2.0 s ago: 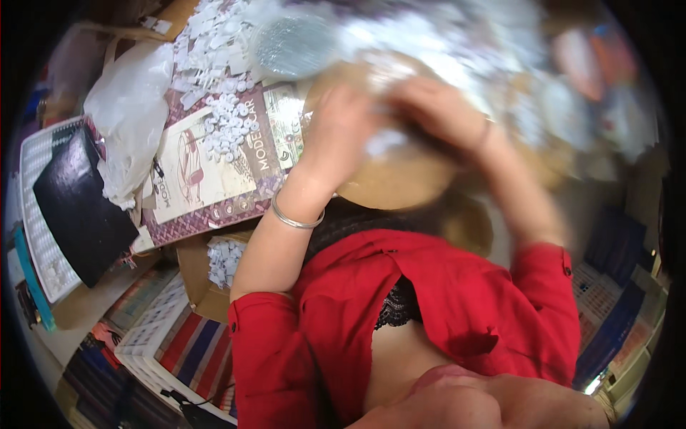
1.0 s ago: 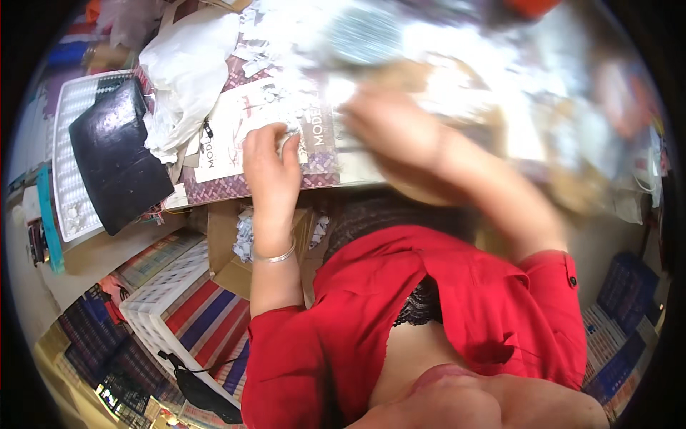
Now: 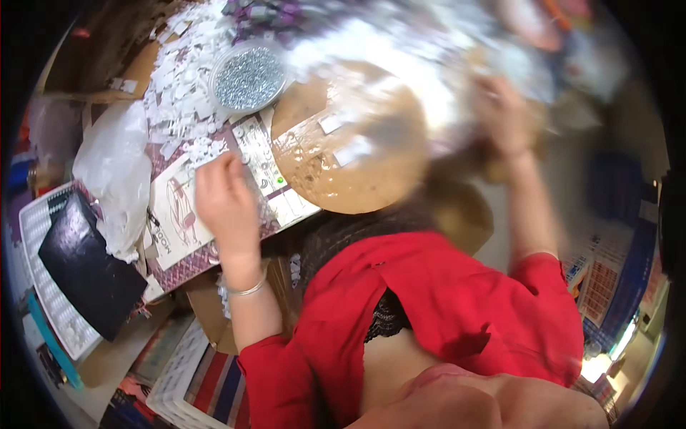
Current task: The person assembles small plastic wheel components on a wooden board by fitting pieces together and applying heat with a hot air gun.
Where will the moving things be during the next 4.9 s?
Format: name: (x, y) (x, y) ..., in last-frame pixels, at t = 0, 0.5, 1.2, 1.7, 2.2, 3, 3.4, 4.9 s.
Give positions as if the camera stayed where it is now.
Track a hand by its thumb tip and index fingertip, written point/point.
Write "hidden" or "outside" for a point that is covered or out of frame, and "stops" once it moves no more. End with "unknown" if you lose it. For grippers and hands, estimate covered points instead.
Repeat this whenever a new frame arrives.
small grey and white wheel assembly: (331, 123) (331, 123) (331, 123) (331, 123) (336, 124) (346, 114) (341, 121) hidden
left hand: (240, 163)/(236, 155) (331, 142)/(336, 126) (350, 148)/(333, 139) (350, 161)/(342, 150) (330, 136)/(324, 114) (329, 136)/(339, 122) (325, 142)/(324, 134) (325, 136)/(323, 125)
right hand: (473, 88)/(472, 83) (352, 119)/(346, 113) (363, 149)/(355, 139) (364, 148)/(364, 141) (408, 21)/(405, 11) (417, 5)/(417, 1) (398, 53)/(392, 47) unknown

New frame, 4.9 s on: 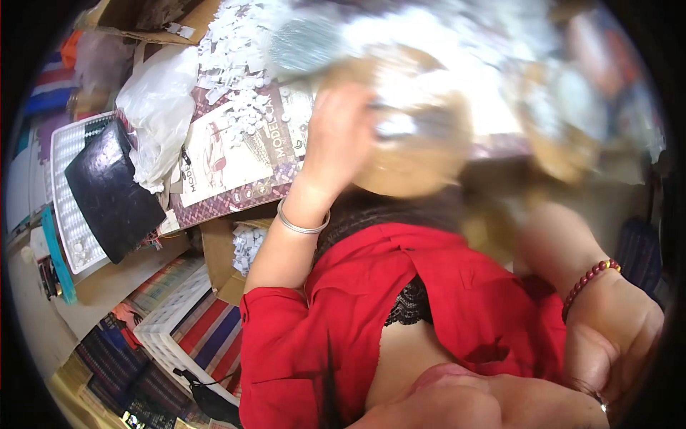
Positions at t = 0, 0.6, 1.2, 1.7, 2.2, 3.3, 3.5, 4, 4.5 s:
left hand: (368, 112)/(368, 100) (368, 112)/(370, 103) (368, 113)/(370, 103) (361, 116)/(367, 109) (356, 113)/(356, 103) (376, 142)/(381, 134) (376, 141)/(381, 135) (381, 139)/(382, 136) (399, 37)/(400, 17)

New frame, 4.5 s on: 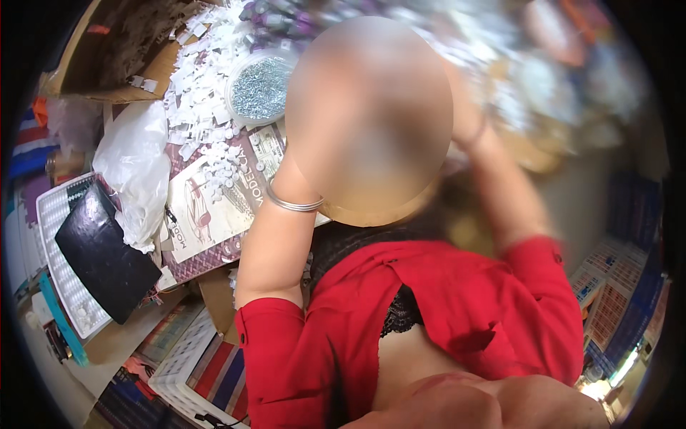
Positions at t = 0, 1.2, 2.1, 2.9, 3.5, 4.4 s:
small grey and white wheel assembly: hidden (355, 131) (347, 125) (343, 126) (370, 133) (343, 123)
left hand: (360, 64)/(357, 42) (350, 142)/(348, 125) (339, 141)/(335, 119) (263, 147)/(252, 128) (369, 146)/(358, 115) (366, 175)/(359, 153)
right hand: (380, 75)/(383, 54) (366, 130)/(360, 118) (473, 25)/(479, 19) (449, 13)/(450, 10) (391, 141)/(378, 117) (386, 163)/(382, 146)

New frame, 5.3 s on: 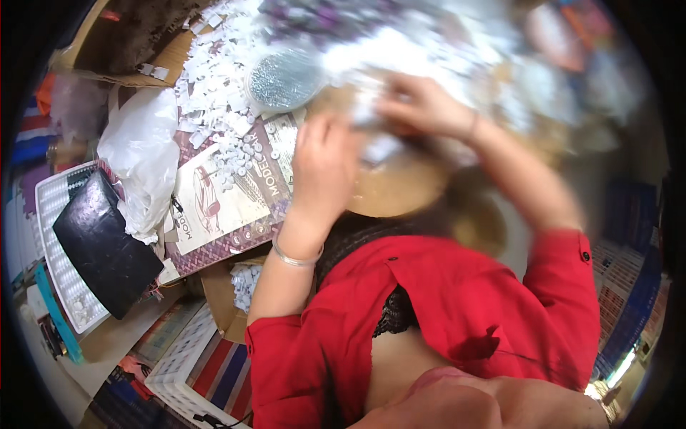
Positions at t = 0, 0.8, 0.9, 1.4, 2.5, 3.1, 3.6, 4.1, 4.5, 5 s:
orange electric tool: hidden hidden hidden hidden hidden hidden hidden hidden (485, 53) (507, 84)
small grey and white wheel assembly: (367, 107) hidden hidden hidden (354, 127) (354, 127) (354, 127) (354, 127) hidden hidden
small grey and white wheel assembly: (381, 149) (380, 146) (380, 146) (378, 164) (381, 150) (381, 150) (375, 145) (370, 140) (365, 136) hidden
left hand: (360, 139)/(356, 117) (367, 149)/(366, 130) (367, 151)/(366, 132) (356, 147)/(379, 147) (271, 70)/(265, 70) (277, 70)/(273, 71) (387, 153)/(386, 148) (381, 166)/(379, 141) (370, 152)/(354, 120) (372, 150)/(356, 116)
right hand: (373, 117)/(388, 112) (382, 138)/(384, 124) (383, 137)/(385, 128) (386, 180)/(372, 143) (375, 118)/(374, 112) (387, 91)/(390, 85) (374, 64)/(377, 44) unknown

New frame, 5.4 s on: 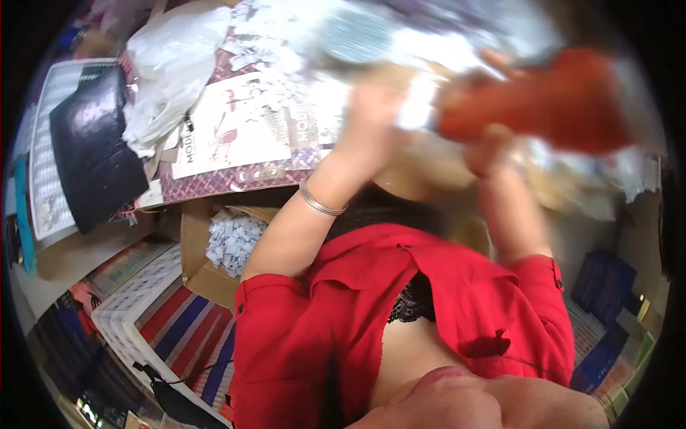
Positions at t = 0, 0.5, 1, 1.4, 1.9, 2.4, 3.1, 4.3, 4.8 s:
orange electric tool: (536, 104) (549, 9) (547, 26) (545, 39) (541, 56) stops
left hand: (413, 135)/(416, 97) (238, 85)/(237, 75) (293, 94)/(281, 83) (404, 114)/(406, 97) (403, 115)/(403, 98) (408, 118)/(405, 100) (410, 145)/(415, 125) (412, 142)/(411, 127) (394, 137)/(391, 122)
right hand: (478, 141)/(463, 54) (520, 50)/(527, 22) (381, 122)/(385, 112) (427, 74)/(428, 68) (424, 104)/(429, 110) (422, 89)/(429, 93) (426, 129)/(437, 134) (448, 113)/(449, 109) (470, 114)/(475, 94)

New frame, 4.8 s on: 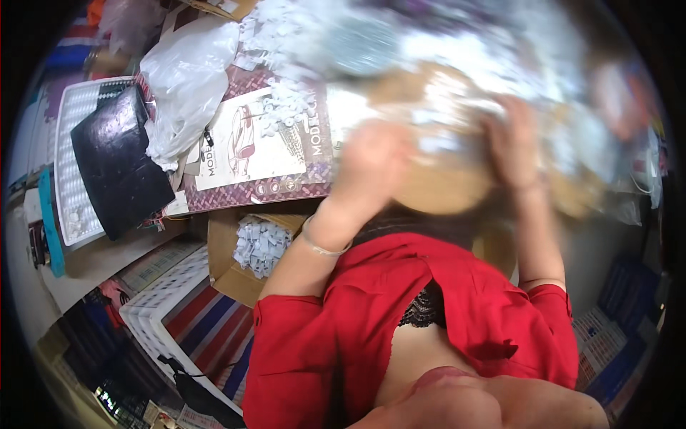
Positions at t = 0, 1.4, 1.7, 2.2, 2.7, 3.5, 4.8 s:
left hand: (408, 148)/(403, 132) (414, 131)/(427, 116) (433, 143)/(434, 123) (421, 146)/(420, 131) (414, 127)/(420, 105) (414, 132)/(426, 118) (407, 152)/(425, 146)
right hand: (488, 118)/(491, 96) (438, 117)/(437, 105) (446, 135)/(446, 131) (451, 102)/(453, 98) (468, 24)/(460, 8) (487, 40)/(479, 24) (598, 178)/(619, 190)

